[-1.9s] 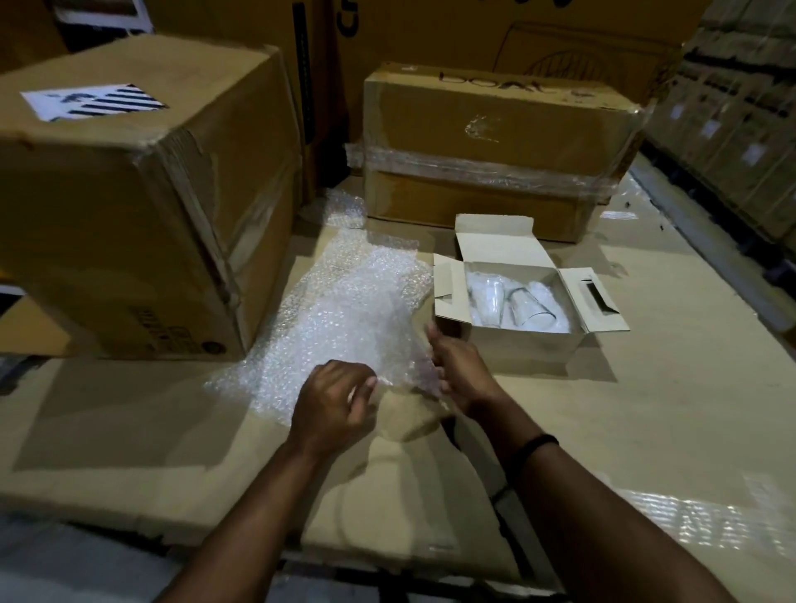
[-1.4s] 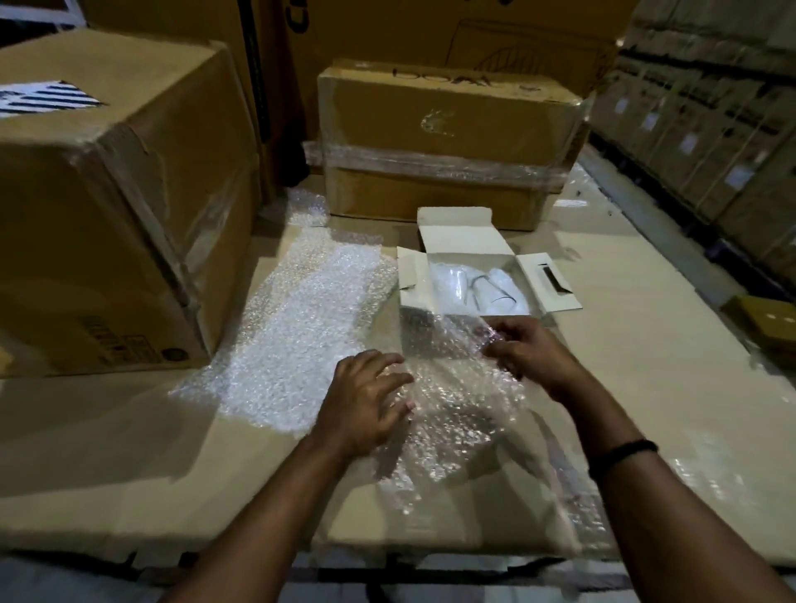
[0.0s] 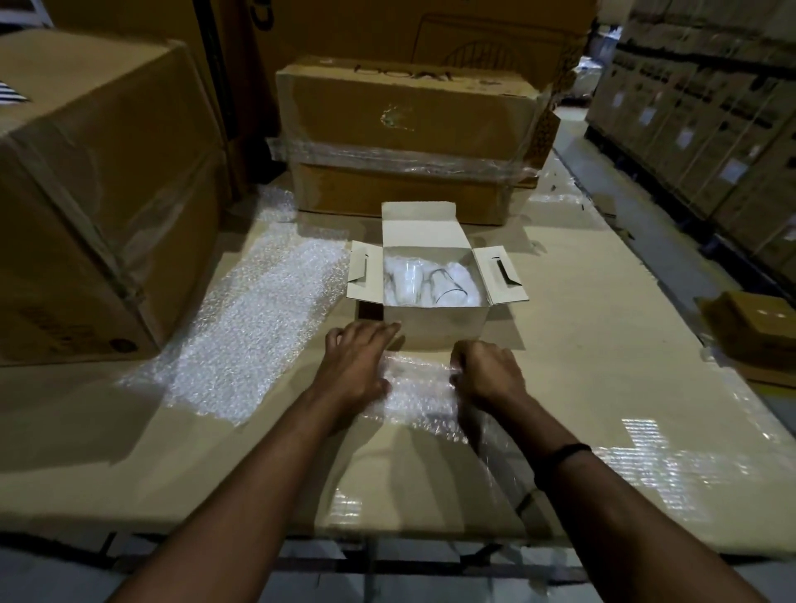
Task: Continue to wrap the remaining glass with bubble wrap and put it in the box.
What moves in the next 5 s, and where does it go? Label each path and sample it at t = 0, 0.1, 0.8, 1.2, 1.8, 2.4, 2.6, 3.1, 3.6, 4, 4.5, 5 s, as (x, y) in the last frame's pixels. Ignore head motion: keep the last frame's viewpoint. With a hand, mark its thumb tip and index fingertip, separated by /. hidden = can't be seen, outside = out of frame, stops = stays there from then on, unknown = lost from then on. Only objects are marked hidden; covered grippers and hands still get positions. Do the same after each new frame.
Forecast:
small bubble wrap sheet: (419, 393) (416, 382) (414, 399) (415, 386) (408, 274) (399, 270) (401, 272) (403, 283) (398, 280) (400, 279) (397, 284) (390, 284)
left hand: (389, 379)/(398, 323) (375, 368)/(390, 344) (381, 404)/(386, 359) (382, 388)/(391, 366) (392, 302)/(388, 272) (406, 288)/(393, 294) (411, 279)/(389, 301) (416, 287)/(396, 292) (440, 297)/(417, 272) (443, 292)/(398, 282) (442, 295)/(412, 279) (338, 335)/(340, 318)
right hand: (460, 375)/(456, 363) (467, 375)/(457, 366) (457, 423)/(448, 389) (456, 384)/(450, 371) (436, 246)/(427, 240) (403, 251)/(400, 249) (403, 248)/(396, 251) (399, 265)/(384, 273) (414, 250)/(396, 258) (408, 248)/(388, 267) (402, 264)/(382, 270) (391, 245)/(372, 235)

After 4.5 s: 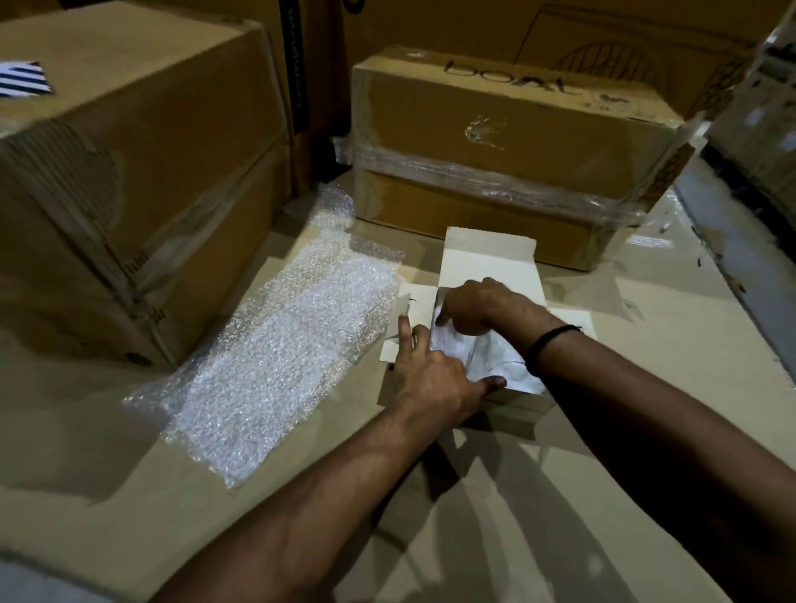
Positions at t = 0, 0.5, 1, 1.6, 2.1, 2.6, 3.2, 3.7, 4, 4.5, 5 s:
long bubble wrap sheet: (286, 362) (286, 362) (291, 347) (315, 356) (321, 356) (310, 361) (316, 373) (308, 436) (358, 470) (381, 501) (419, 543)
left hand: (502, 377)/(467, 339) (364, 402)/(370, 379) (293, 375)/(290, 386) (296, 335)/(278, 321) (301, 332)/(291, 317) (301, 322)/(278, 302) (297, 386)/(311, 378) (283, 362)/(294, 357) (276, 391)/(285, 373) (285, 404)/(290, 384) (359, 518)/(365, 460)
right hand: (458, 317)/(434, 315) (448, 300)/(428, 280) (340, 408)/(356, 373) (336, 408)/(348, 377) (335, 408)/(347, 376) (336, 407)/(349, 376) (341, 412)/(366, 357) (358, 405)/(359, 399) (408, 437)/(390, 378) (396, 450)/(391, 394) (423, 441)/(409, 400)

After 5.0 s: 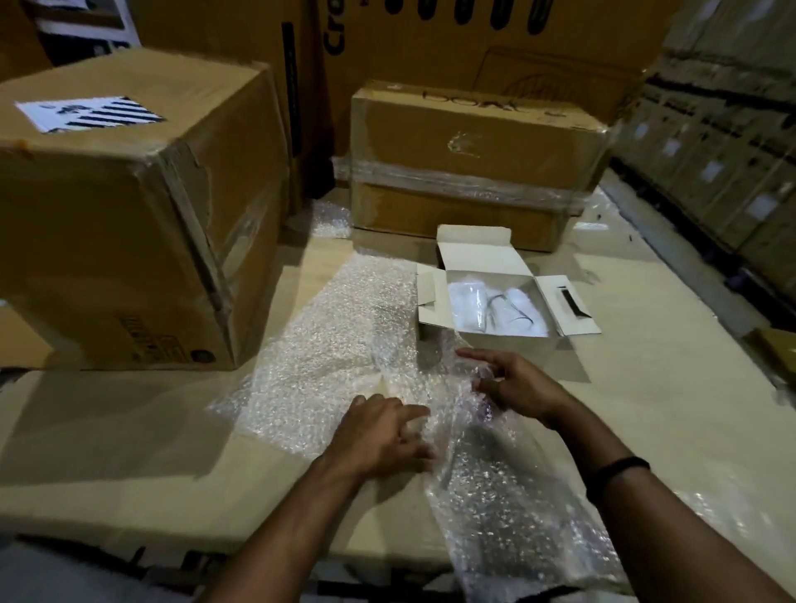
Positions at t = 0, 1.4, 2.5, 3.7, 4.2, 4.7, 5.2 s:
long bubble wrap sheet: (485, 460) (498, 362) (498, 412) (486, 393) (504, 342) (506, 304) (498, 304)
left hand: (439, 444)/(427, 406) (469, 345)/(457, 330) (469, 394)/(468, 367) (458, 392)/(453, 381) (473, 357)/(473, 327) (502, 323)/(496, 320) (506, 315)/(500, 304)
right hand: (475, 378)/(456, 349) (532, 361)/(540, 358) (521, 396)/(509, 368) (514, 399)/(508, 388) (546, 326)/(555, 311) (524, 293)/(507, 277) (503, 289)/(490, 280)

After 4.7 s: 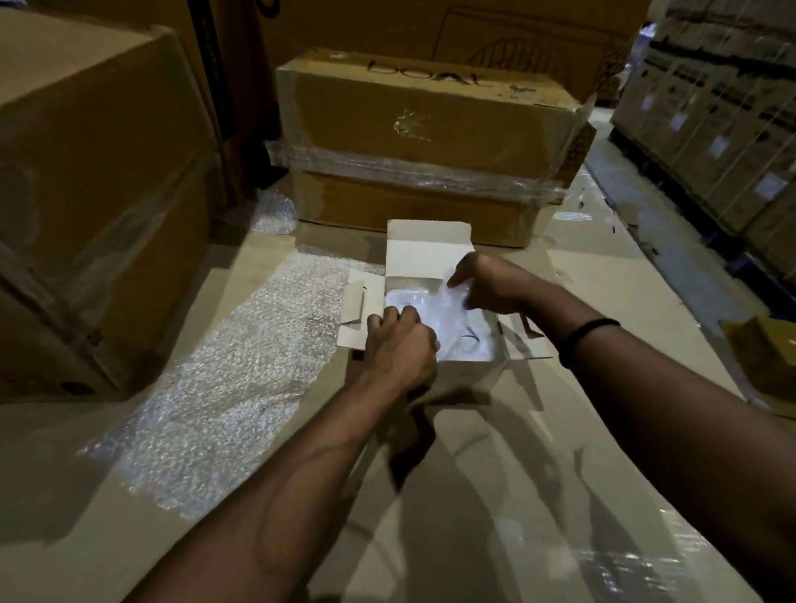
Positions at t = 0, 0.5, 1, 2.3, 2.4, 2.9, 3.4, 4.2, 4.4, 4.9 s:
left hand: (433, 343)/(431, 337) (441, 333)/(436, 318) (446, 339)/(431, 347) (474, 333)/(430, 322) (475, 335)/(435, 329) (475, 345)/(427, 349) (477, 346)/(426, 351) (448, 347)/(413, 344) (464, 350)/(432, 350) (306, 366)/(322, 349)
right hand: (467, 304)/(450, 285) (446, 298)/(433, 286) (461, 300)/(437, 303) (454, 300)/(431, 296) (468, 293)/(436, 292) (461, 299)/(430, 309) (456, 297)/(433, 297) (441, 311)/(442, 302) (433, 316)/(438, 296) (395, 289)/(395, 266)

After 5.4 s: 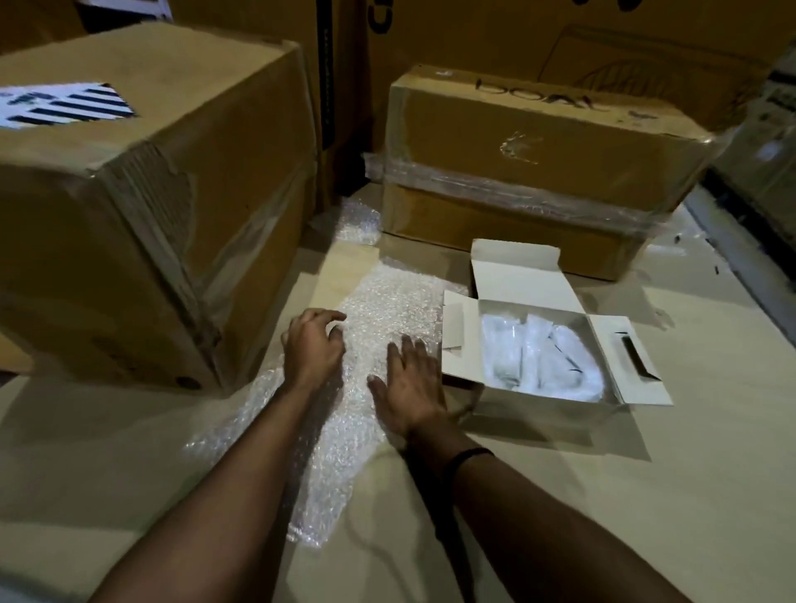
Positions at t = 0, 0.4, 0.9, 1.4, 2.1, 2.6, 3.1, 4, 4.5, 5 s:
short bubble wrap sheet: (353, 223) (349, 222) (346, 225) (363, 364) (411, 406) (512, 453) (522, 465) (540, 352) (533, 349) (525, 350)
left hand: (336, 329)/(345, 317) (365, 250)/(360, 228) (366, 225)/(370, 227) (346, 391)/(349, 393) (380, 405)/(375, 386) (470, 450)/(457, 399) (498, 429)/(496, 424) (500, 336)/(500, 294) (513, 348)/(503, 301) (512, 381)/(506, 309)
right hand: (371, 372)/(394, 339) (367, 375)/(389, 356) (372, 365)/(395, 334) (401, 352)/(406, 329) (455, 430)/(434, 366) (565, 464)/(581, 401) (596, 436)/(597, 446) (596, 370)/(594, 328) (580, 364)/(573, 311) (550, 378)/(550, 317)

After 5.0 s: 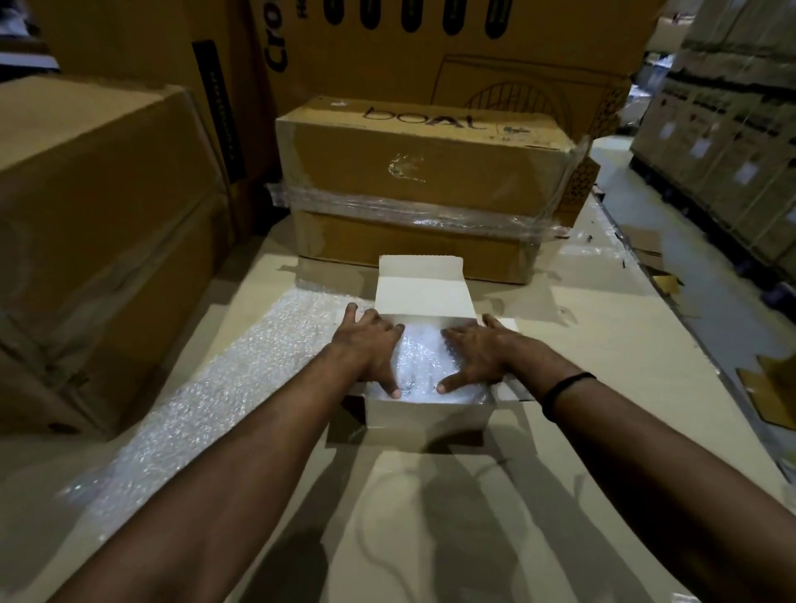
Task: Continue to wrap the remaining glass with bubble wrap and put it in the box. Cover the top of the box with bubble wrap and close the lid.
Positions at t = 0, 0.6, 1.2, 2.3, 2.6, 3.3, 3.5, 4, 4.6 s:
large bubble wrap sheet: (224, 398) (224, 398) (224, 398) (244, 404) (259, 425) (351, 488) (370, 483) (376, 490) (390, 511)
left hand: (402, 394)/(400, 323) (391, 389)/(391, 315) (394, 383)/(388, 350) (195, 453)/(195, 453) (219, 472)/(215, 469) (298, 479)/(311, 454) (321, 510)/(326, 491) (411, 558)/(401, 499) (395, 543)/(372, 479)
right hand: (435, 388)/(444, 327) (461, 395)/(458, 340) (468, 391)/(441, 339) (318, 468)/(325, 446) (251, 470)/(298, 445) (426, 492)/(396, 500) (458, 472)/(447, 462) (490, 483)/(495, 429) (569, 548)/(585, 553)

